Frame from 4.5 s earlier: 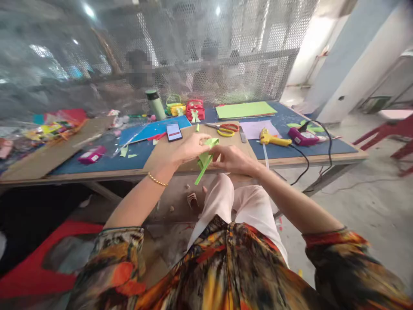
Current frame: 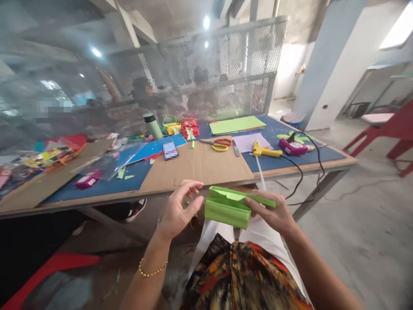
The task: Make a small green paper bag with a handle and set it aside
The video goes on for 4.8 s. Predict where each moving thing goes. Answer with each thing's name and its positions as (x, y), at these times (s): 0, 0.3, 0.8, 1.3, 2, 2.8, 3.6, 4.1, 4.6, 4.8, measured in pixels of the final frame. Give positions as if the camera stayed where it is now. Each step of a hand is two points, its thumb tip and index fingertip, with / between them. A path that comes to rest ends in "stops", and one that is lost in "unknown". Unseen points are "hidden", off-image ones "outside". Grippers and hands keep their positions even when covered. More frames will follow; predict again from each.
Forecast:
green paper bag with handle strip: (228, 208) (234, 216) (239, 218) (240, 215) (239, 218) (234, 214) (201, 187) (201, 181) (205, 180) (209, 180)
yellow hot glue gun: (264, 152) (264, 152) (264, 152) (264, 152) (264, 152) (264, 152) (264, 152) (261, 147) (274, 144) (272, 152)
left hand: (202, 196)/(204, 188) (235, 213)/(229, 205) (239, 203)/(233, 201) (238, 196)/(238, 196) (237, 201)/(238, 193) (230, 197)/(236, 184) (206, 170)/(206, 175) (204, 167)/(205, 172) (205, 160)/(207, 169) (206, 164)/(207, 171)
right hand: (243, 196)/(251, 211) (242, 202)/(244, 212) (244, 202)/(251, 215) (241, 196)/(244, 205) (249, 190)/(237, 190) (237, 180)/(233, 181) (273, 145)/(270, 148) (263, 150)/(263, 145) (266, 154)/(269, 146) (264, 164)/(261, 163)

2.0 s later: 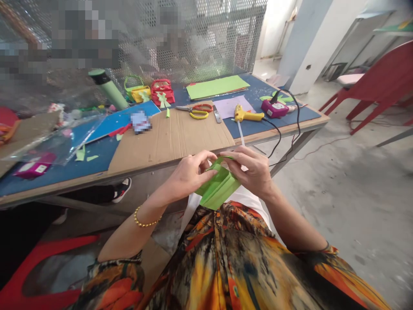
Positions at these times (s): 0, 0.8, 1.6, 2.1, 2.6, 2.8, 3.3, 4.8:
green paper bag with handle strip: (218, 186) (214, 183) (179, 161) (179, 155) (182, 153) (187, 153) (189, 151) (193, 150)
yellow hot glue gun: (245, 115) (245, 115) (245, 115) (242, 113) (255, 106) (253, 114) (240, 132) (238, 136)
left hand: (216, 171)/(218, 162) (209, 168)/(216, 154) (183, 142)/(183, 147) (181, 139)/(183, 145) (181, 131)/(184, 141) (182, 135)/(185, 144) (181, 132)/(186, 142) (180, 137)/(187, 143)
right hand: (227, 158)/(216, 159) (216, 149)/(211, 151) (254, 109)/(251, 113) (244, 116)/(245, 111) (247, 119)/(249, 110) (243, 129)/(241, 128) (234, 141)/(234, 145) (234, 142)/(238, 151)

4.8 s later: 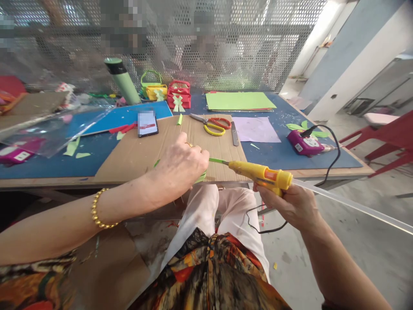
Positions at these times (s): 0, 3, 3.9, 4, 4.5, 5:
green paper bag with handle strip: (200, 178) (196, 179) (178, 180) (180, 181) (184, 200) (181, 212)
yellow hot glue gun: (262, 176) hidden (261, 146) (267, 150) stops
left hand: (189, 159)/(195, 166) (189, 157)/(191, 168) (190, 154)/(187, 164) (193, 155)/(189, 166) (202, 167)/(196, 179) (202, 178)/(194, 191)

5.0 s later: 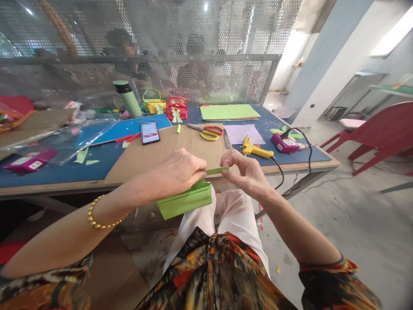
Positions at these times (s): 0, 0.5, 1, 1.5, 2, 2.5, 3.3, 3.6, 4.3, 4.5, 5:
green paper bag with handle strip: (185, 199) (185, 199) (186, 210) (190, 217) (193, 210) (191, 211) (194, 204) (192, 204) (190, 198) (189, 193) (172, 162)
left hand: (201, 171)/(195, 183) (200, 173)/(193, 184) (210, 190)/(202, 198) (209, 195)/(212, 203) (207, 192)/(207, 199) (204, 193)/(200, 204) (196, 188)/(208, 186) (198, 190)/(204, 194) (193, 185)/(209, 189) (192, 178)/(196, 186) (192, 175)/(199, 169)
right hand: (222, 172)/(227, 172) (220, 170)/(225, 171) (225, 189)/(216, 186) (226, 198)/(222, 201) (216, 194)/(223, 199) (213, 198)/(222, 201) (212, 194)/(222, 197) (211, 191)/(219, 193) (214, 188)/(213, 189) (219, 175)/(212, 173) (259, 150)/(255, 146)

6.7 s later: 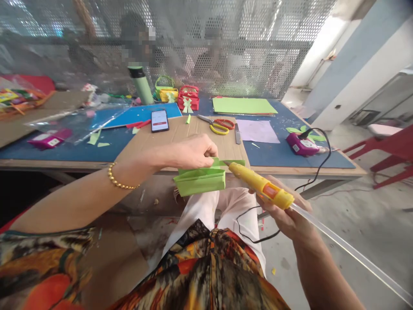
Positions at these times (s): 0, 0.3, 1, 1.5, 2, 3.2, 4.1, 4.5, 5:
green paper bag with handle strip: (200, 180) (201, 185) (200, 187) (198, 188) (197, 188) (198, 187) (194, 177) (190, 178) (189, 194)
yellow hot glue gun: (263, 187) (258, 190) (253, 192) (252, 192) (250, 192) (255, 189) (267, 146) (269, 138) (267, 145)
left hand: (207, 164)/(209, 171) (208, 170)/(210, 177) (206, 173)/(207, 177) (204, 172)/(206, 178) (202, 172)/(205, 179) (204, 172)/(207, 179) (199, 164)/(200, 170) (194, 164)/(198, 169) (198, 177)/(198, 185)
right hand: (262, 204)/(249, 191) (258, 208)/(245, 193) (254, 208)/(251, 203) (254, 207)/(252, 205) (253, 207)/(251, 204) (257, 203)/(256, 202) unknown

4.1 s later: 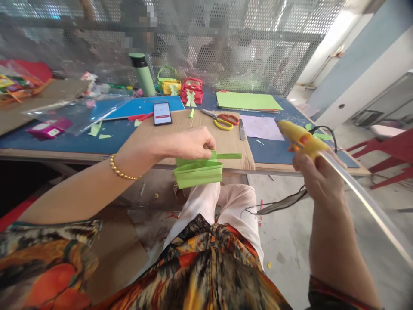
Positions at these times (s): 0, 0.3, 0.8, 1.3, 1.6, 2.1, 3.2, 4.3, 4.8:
green paper bag with handle strip: (198, 172) (194, 173) (195, 188) (198, 197) (199, 195) (199, 193) (198, 197) (197, 195) (195, 190)
left hand: (204, 159)/(205, 165) (199, 158)/(202, 164) (204, 172)/(204, 180) (210, 178)/(216, 184) (210, 175)/(219, 178) (212, 177)/(218, 182) (214, 179)/(218, 187) (213, 182)/(218, 187) (213, 176)/(220, 171)

